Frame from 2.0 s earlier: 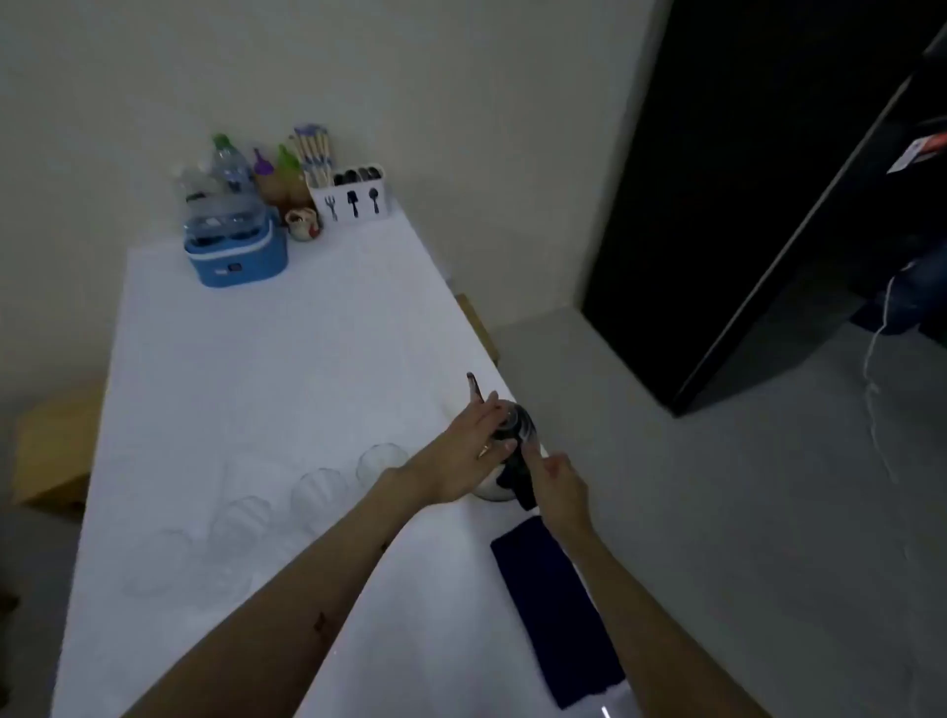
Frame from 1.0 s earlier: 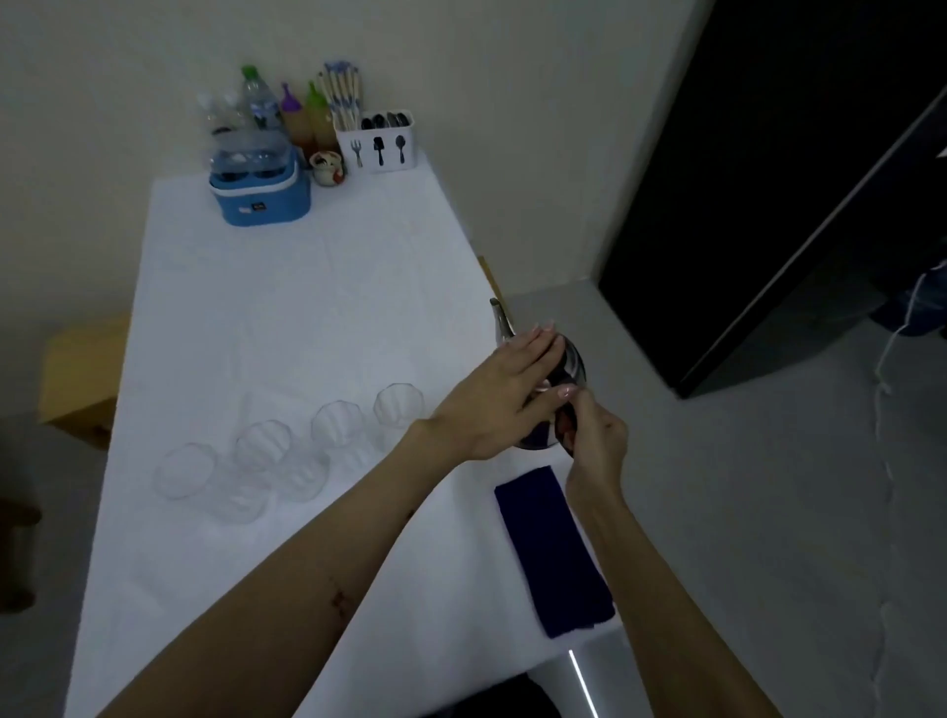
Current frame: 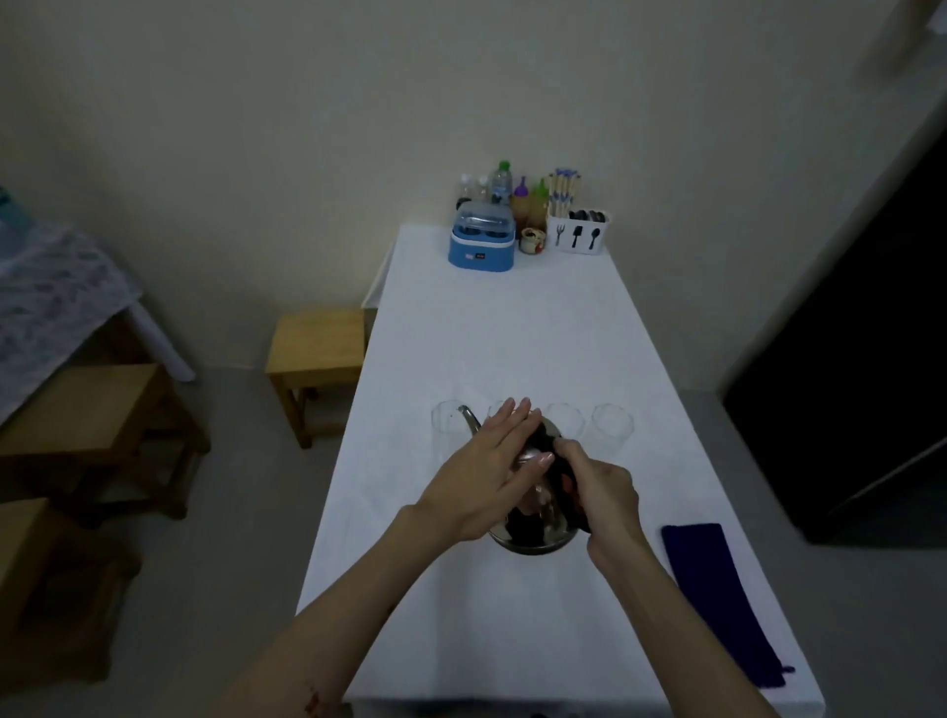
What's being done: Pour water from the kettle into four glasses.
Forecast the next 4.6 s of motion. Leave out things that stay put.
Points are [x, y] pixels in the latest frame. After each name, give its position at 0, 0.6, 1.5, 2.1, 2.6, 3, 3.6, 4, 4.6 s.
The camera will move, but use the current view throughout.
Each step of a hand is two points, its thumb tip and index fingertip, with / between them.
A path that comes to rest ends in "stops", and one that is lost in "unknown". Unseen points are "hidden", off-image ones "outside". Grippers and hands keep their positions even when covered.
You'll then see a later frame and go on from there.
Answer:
stainless steel kettle: [533, 494] [536, 485] [540, 484] [541, 478] [541, 476] [540, 477] [539, 482] [526, 479] [591, 481]
left hand: [545, 455]/[537, 408] [531, 441]/[517, 402] [531, 438]/[518, 399] [535, 435]/[511, 394] [533, 433]/[509, 392] [534, 433]/[510, 392] [536, 437]/[517, 395] [549, 444]/[542, 401] [591, 441]/[572, 394]
right hand: [554, 438]/[545, 468] [537, 413]/[541, 456] [538, 408]/[542, 451] [534, 403]/[539, 443] [533, 400]/[538, 442] [533, 401]/[538, 442] [539, 406]/[545, 453] [554, 430]/[547, 457] [593, 415]/[599, 454]

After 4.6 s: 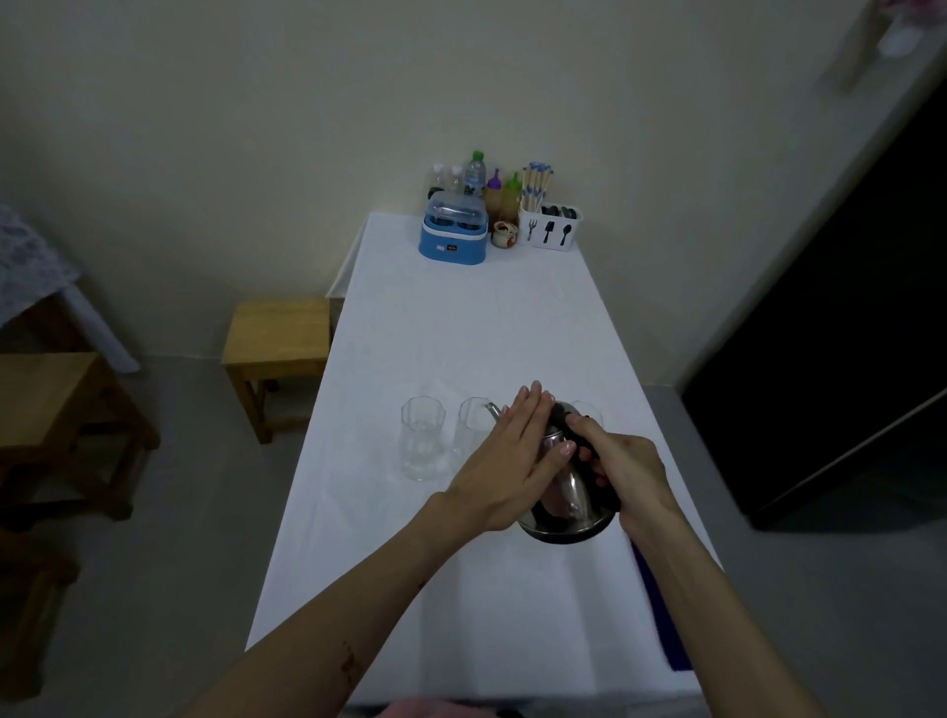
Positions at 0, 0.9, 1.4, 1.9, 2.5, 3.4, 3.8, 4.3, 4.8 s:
stainless steel kettle: [565, 481] [572, 476] [572, 470] [573, 467] [571, 468] [571, 469] [553, 486] [589, 469] [647, 475]
left hand: [566, 441]/[547, 392] [560, 437]/[536, 393] [558, 431]/[534, 389] [558, 428]/[534, 387] [555, 429]/[530, 388] [556, 429]/[532, 387] [561, 442]/[549, 400] [610, 437]/[599, 387] [636, 433]/[611, 392]
right hand: [568, 415]/[573, 453] [559, 402]/[571, 445] [556, 396]/[569, 440] [557, 395]/[568, 438] [552, 396]/[565, 437] [556, 396]/[564, 437] [564, 420]/[574, 466] [615, 423]/[604, 452] [639, 409]/[644, 446]

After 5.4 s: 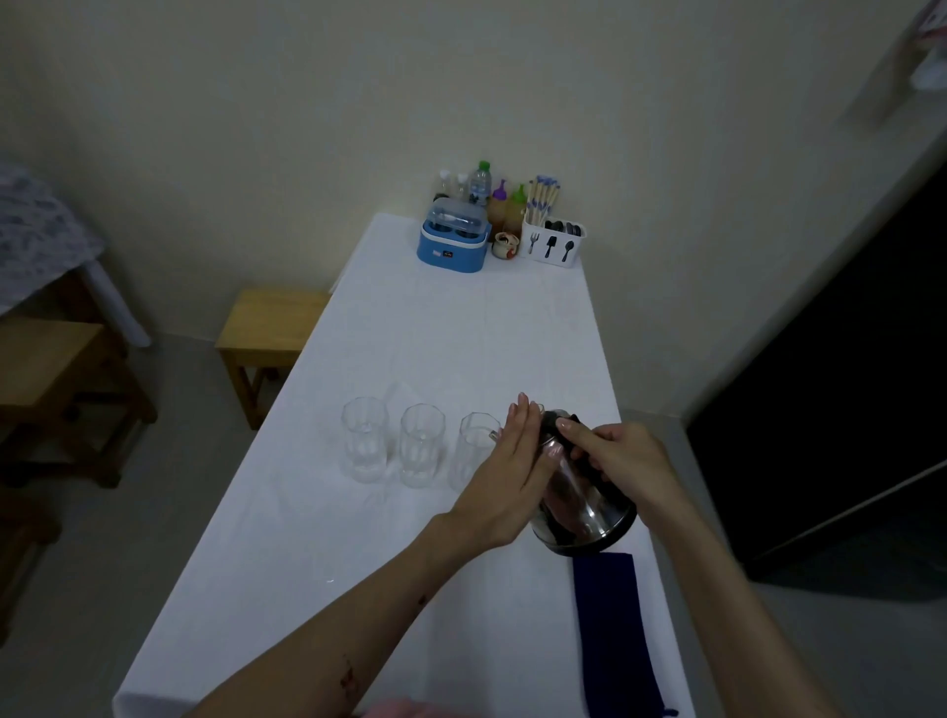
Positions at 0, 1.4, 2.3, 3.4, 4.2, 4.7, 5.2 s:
stainless steel kettle: [577, 489] [566, 487] [566, 493] [548, 512] [625, 506] [637, 491] [636, 489]
left hand: [553, 448]/[536, 404] [541, 441]/[531, 395] [538, 447]/[531, 398] [556, 472]/[560, 426] [611, 457]/[598, 418] [609, 445]/[592, 401] [606, 446]/[596, 403]
right hand: [560, 418]/[570, 457] [553, 415]/[561, 455] [555, 419]/[563, 459] [579, 455]/[564, 483] [627, 431]/[623, 470] [625, 408]/[629, 451] [621, 405]/[627, 451]

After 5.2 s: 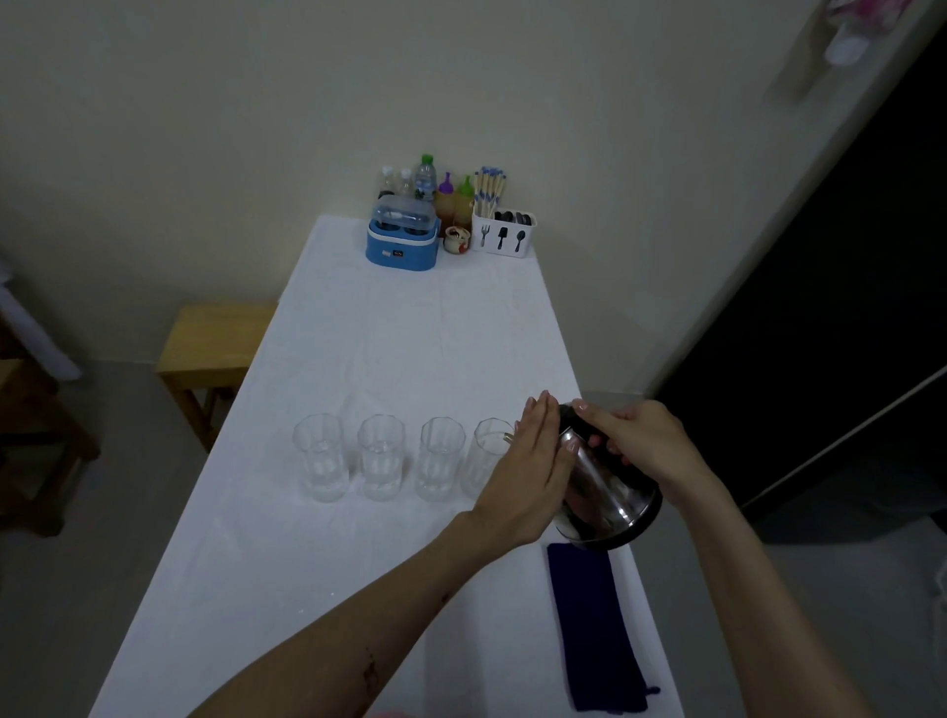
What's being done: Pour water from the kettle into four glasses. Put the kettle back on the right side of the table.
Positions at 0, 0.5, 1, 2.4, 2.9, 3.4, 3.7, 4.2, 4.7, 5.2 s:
stainless steel kettle: [598, 483] [598, 480] [599, 479] [602, 481] [600, 480] [599, 482] [599, 483] [592, 497] [597, 489] [585, 463]
left hand: [565, 443]/[552, 399] [567, 437]/[554, 391] [565, 435]/[550, 390] [566, 436]/[552, 390] [569, 440]/[552, 395] [562, 442]/[552, 397] [564, 440]/[550, 395] [570, 454]/[562, 413] [619, 474]/[627, 432] [605, 465]/[611, 433]
right hand: [576, 399]/[587, 444] [573, 394]/[584, 441] [572, 391]/[585, 441] [570, 394]/[587, 442] [569, 394]/[585, 441] [567, 396]/[584, 445] [569, 396]/[585, 445] [587, 422]/[590, 466] [655, 471]/[630, 491] [621, 472]/[614, 475]

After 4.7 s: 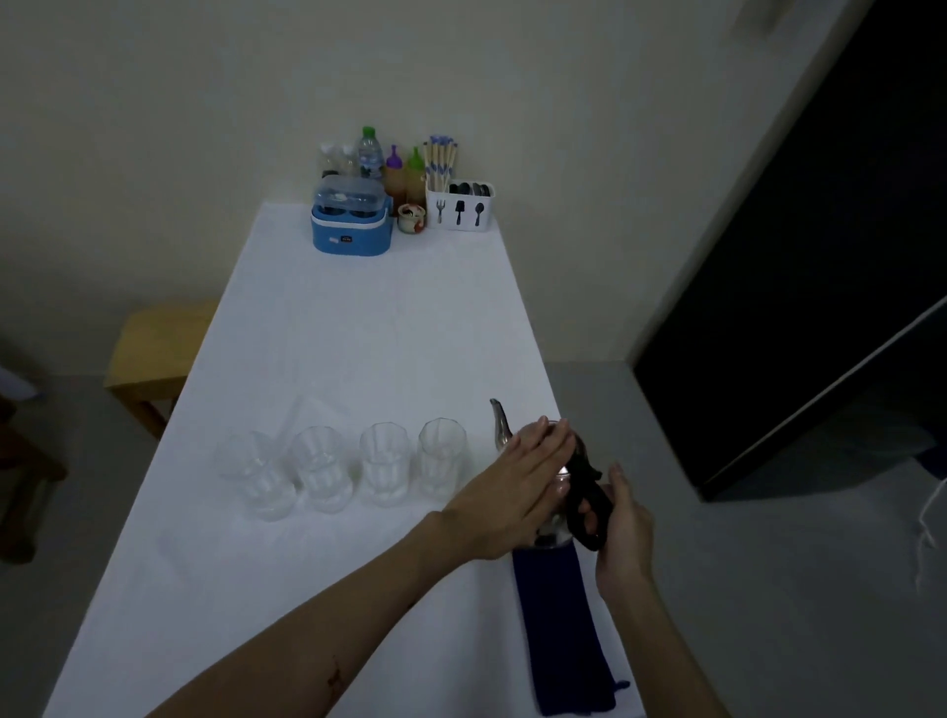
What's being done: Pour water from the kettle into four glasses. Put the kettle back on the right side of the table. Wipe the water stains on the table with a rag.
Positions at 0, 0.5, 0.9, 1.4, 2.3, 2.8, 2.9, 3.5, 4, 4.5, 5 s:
stainless steel kettle: [550, 489] [543, 457] stops
dark blue rag: [561, 628] [561, 628] [561, 628] [559, 609] [430, 572] [453, 579] [411, 574] [414, 578] [492, 612] [298, 586] [308, 591]
left hand: [563, 479]/[572, 430] [561, 459]/[568, 423] [556, 467]/[558, 428] [478, 596]/[475, 548] [322, 693]/[310, 640] [325, 693]/[310, 638] [327, 693]/[310, 638] [319, 696]/[300, 642] [261, 694]/[242, 644] [158, 684]/[121, 652] [153, 687]/[119, 654]
right hand: [608, 466]/[581, 491] [583, 461]/[573, 467] [581, 471]/[570, 473] [529, 628]/[536, 583] [402, 563]/[410, 526] [436, 575]/[434, 534] [389, 573]/[386, 533] [394, 582]/[383, 538] [472, 609]/[469, 562] [275, 592]/[278, 548] [285, 592]/[285, 548]

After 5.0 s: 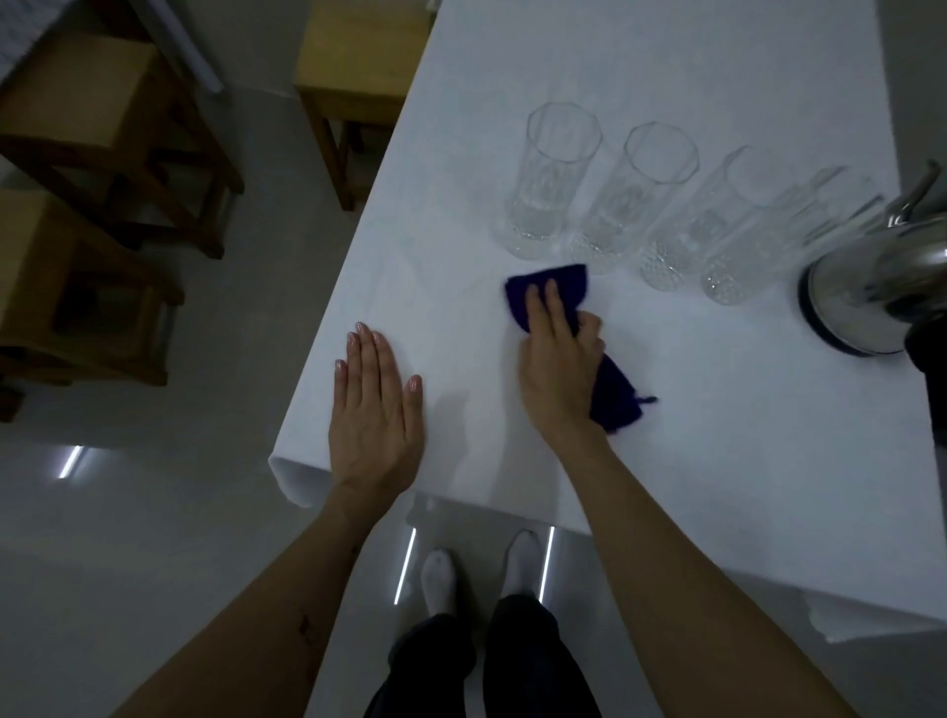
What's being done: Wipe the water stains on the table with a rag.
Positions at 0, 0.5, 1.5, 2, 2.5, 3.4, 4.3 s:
dark blue rag: [573, 345] [658, 397] [647, 375] [509, 307] [578, 424] [654, 403] [639, 410]
left hand: [410, 379]/[373, 336] [407, 378]/[372, 336] [398, 378]/[369, 337] [395, 378]/[365, 336] [390, 378]/[366, 336] [424, 386]/[394, 339] [547, 374]/[521, 331]
right hand: [534, 339]/[536, 293] [623, 395]/[607, 349] [612, 349]/[655, 325] [483, 300]/[470, 264] [548, 420]/[518, 394] [630, 393]/[626, 354] [611, 416]/[595, 377]

